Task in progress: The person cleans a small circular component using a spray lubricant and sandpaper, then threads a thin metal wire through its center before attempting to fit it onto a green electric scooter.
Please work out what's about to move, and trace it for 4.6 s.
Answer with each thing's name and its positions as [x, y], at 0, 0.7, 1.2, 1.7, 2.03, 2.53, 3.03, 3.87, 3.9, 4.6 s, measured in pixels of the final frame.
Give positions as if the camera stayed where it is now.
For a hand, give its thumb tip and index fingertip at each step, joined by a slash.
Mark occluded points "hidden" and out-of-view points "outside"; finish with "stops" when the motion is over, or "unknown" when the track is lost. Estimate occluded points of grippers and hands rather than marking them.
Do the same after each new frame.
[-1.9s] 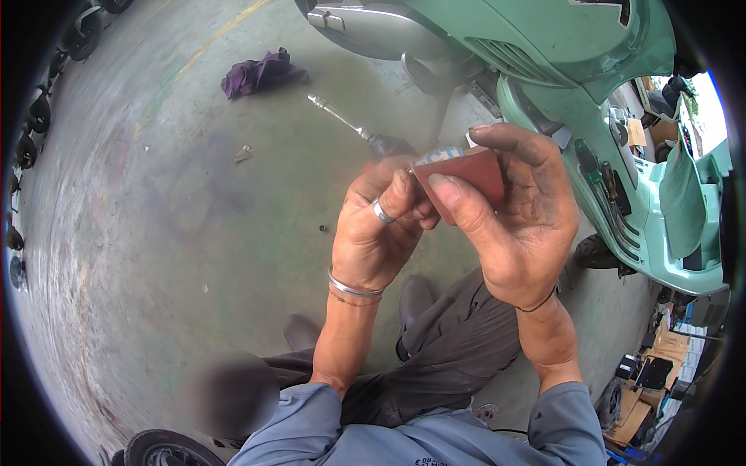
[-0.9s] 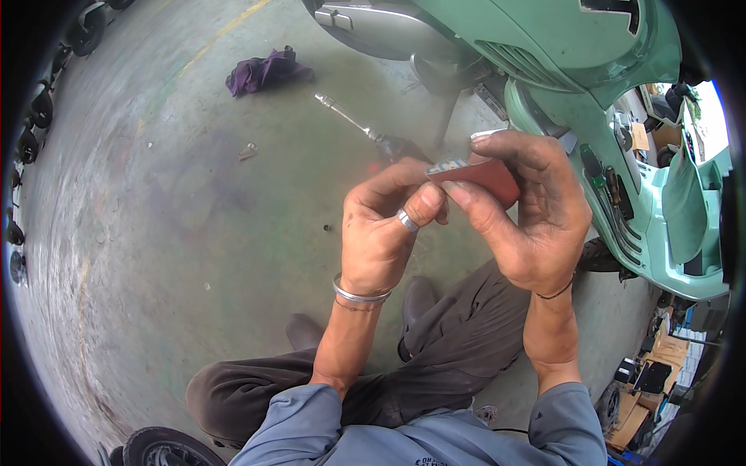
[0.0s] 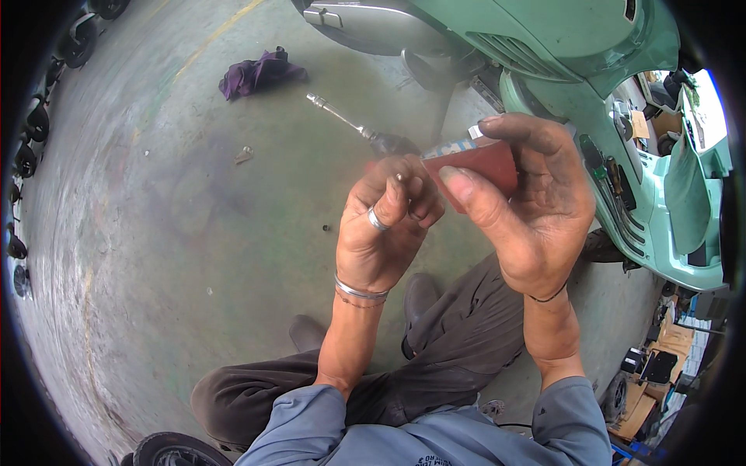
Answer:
folded red-brown sandpaper: [476, 167] [461, 180] [454, 181] [469, 175] [465, 176] [457, 172] [446, 186] [465, 179] [462, 179] [448, 184]
small round metal component: [400, 177] [413, 173] [414, 175] [410, 173] [414, 173] [409, 169] [403, 177] [399, 180] [400, 180] [393, 177]
left hand: [369, 186]/[403, 186] [405, 183]/[421, 158] [404, 180]/[413, 159] [402, 182]/[420, 174] [402, 179]/[419, 172] [398, 178]/[415, 165] [396, 184]/[414, 170] [378, 186]/[408, 172] [379, 188]/[410, 172] [373, 185]/[403, 169]
right hand: [465, 190]/[489, 123] [448, 179]/[465, 145] [442, 193]/[466, 154] [458, 193]/[500, 133] [450, 186]/[486, 138] [447, 187]/[475, 136] [436, 203]/[464, 159] [454, 203]/[478, 141] [449, 207]/[472, 147] [438, 193]/[443, 161]

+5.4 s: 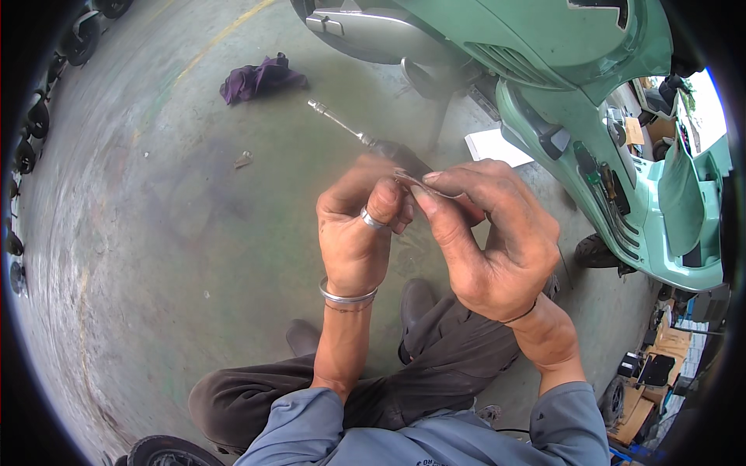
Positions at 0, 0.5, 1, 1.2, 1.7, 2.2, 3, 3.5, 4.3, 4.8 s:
folded red-brown sandpaper: [443, 196] [453, 200] [453, 196] [456, 191] [449, 197] [453, 190] [478, 198] [486, 204] [482, 236] [463, 233]
small round metal component: hidden hidden hidden hidden hidden hidden [366, 190] [369, 219] [386, 223] [388, 210]
left hand: [385, 190]/[404, 180] [386, 180]/[412, 175] [389, 188]/[413, 179] [396, 185]/[420, 180] [386, 183]/[408, 178] [394, 183]/[414, 177] [338, 195]/[377, 186] [342, 230]/[379, 210] [362, 225]/[394, 218] [363, 219]/[393, 205]
right hand: [439, 196]/[441, 178] [437, 196]/[445, 176] [440, 195]/[445, 176] [440, 186]/[445, 167] [434, 193]/[438, 171] [433, 186]/[438, 168] [468, 200]/[483, 175] [476, 210]/[494, 180] [459, 241]/[489, 210] [451, 240]/[469, 208]

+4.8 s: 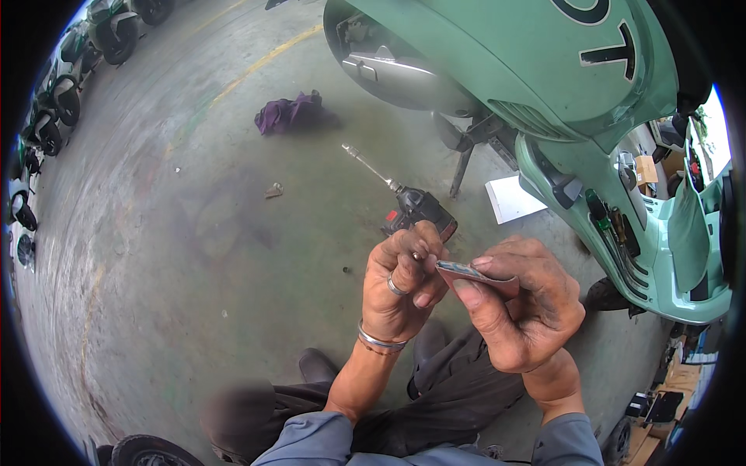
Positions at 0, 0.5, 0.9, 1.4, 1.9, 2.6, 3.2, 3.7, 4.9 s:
folded red-brown sandpaper: [478, 278] [470, 259] [464, 251] [467, 234] [470, 231] [470, 238] [462, 240] [462, 240] [455, 249]
small round metal component: [417, 256] hidden hidden hidden hidden [412, 232] [412, 234] [398, 230] [397, 243]
left hand: [396, 262]/[421, 252] [425, 261]/[432, 245] [409, 249]/[425, 244] [428, 246]/[440, 242] [428, 247]/[441, 240] [390, 235]/[416, 237] [401, 241]/[423, 232] [385, 231]/[408, 226] [390, 252]/[404, 237]
right hand: [468, 283]/[484, 259] [459, 259]/[468, 239] [455, 256]/[455, 234] [458, 245]/[462, 225] [460, 238]/[462, 217] [466, 242]/[471, 222] [454, 245]/[453, 228] [456, 246]/[457, 229] [447, 254]/[450, 233]

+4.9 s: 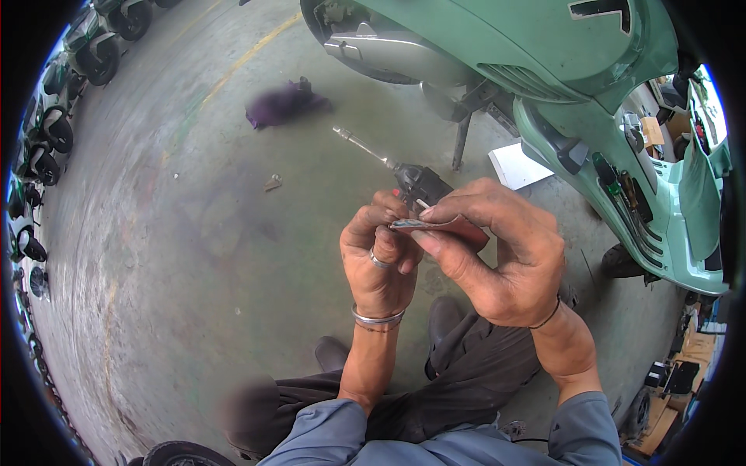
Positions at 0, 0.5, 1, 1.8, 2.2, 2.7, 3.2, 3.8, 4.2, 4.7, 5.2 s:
folded red-brown sandpaper: [448, 230] [458, 223] [467, 219] [469, 224] [462, 227] [464, 214] [467, 212] [505, 198] [504, 232] [487, 229] [653, 200]
small round metal component: [388, 226] hidden hidden [412, 222] [408, 222] hidden hidden [420, 234] [424, 252] [377, 221] [341, 197]
left hand: [380, 237]/[396, 219] [405, 230]/[413, 216] [418, 226]/[424, 213] [391, 226]/[415, 216] [390, 230]/[412, 218] [411, 228]/[426, 211] [416, 219]/[434, 207] [399, 238]/[428, 231] [395, 257]/[430, 251] [405, 243]/[434, 235] [332, 202]/[357, 190]
right hand: [440, 235]/[439, 212] [448, 226]/[447, 208] [455, 220]/[457, 204] [462, 229]/[463, 206] [454, 232]/[456, 212] [459, 220]/[459, 202] [458, 218]/[459, 198] [499, 209]/[506, 176] [493, 243]/[504, 211] [475, 235]/[483, 206] [661, 191]/[660, 192]

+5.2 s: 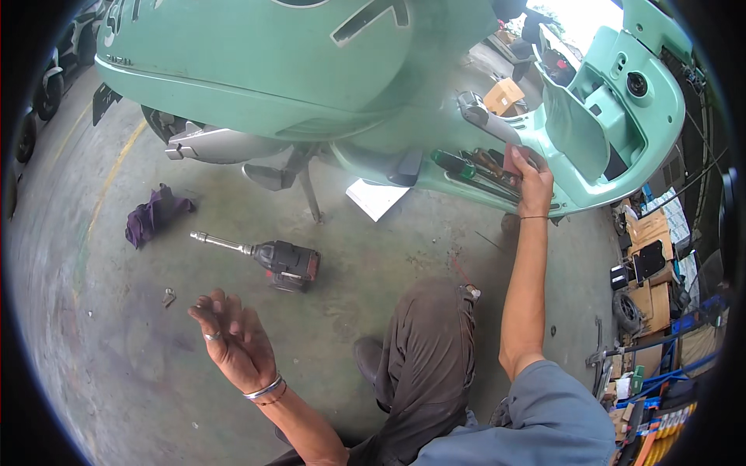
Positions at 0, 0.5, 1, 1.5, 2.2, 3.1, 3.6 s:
small round metal component: [195, 310] [239, 294] [268, 296] [300, 288] [299, 283] [292, 279] [273, 290]
left hand: [191, 316]/[204, 299] [225, 298]/[247, 289] [253, 301]/[282, 286] [287, 293]/[309, 293] [255, 288]/[302, 278] [239, 334]/[225, 324] [263, 334]/[253, 329]
right hand: [518, 148]/[518, 148] [424, 188]/[425, 162] [302, 299]/[270, 286] [315, 291]/[297, 286] [316, 279]/[298, 275] [302, 284]/[284, 272] [288, 294]/[269, 286]

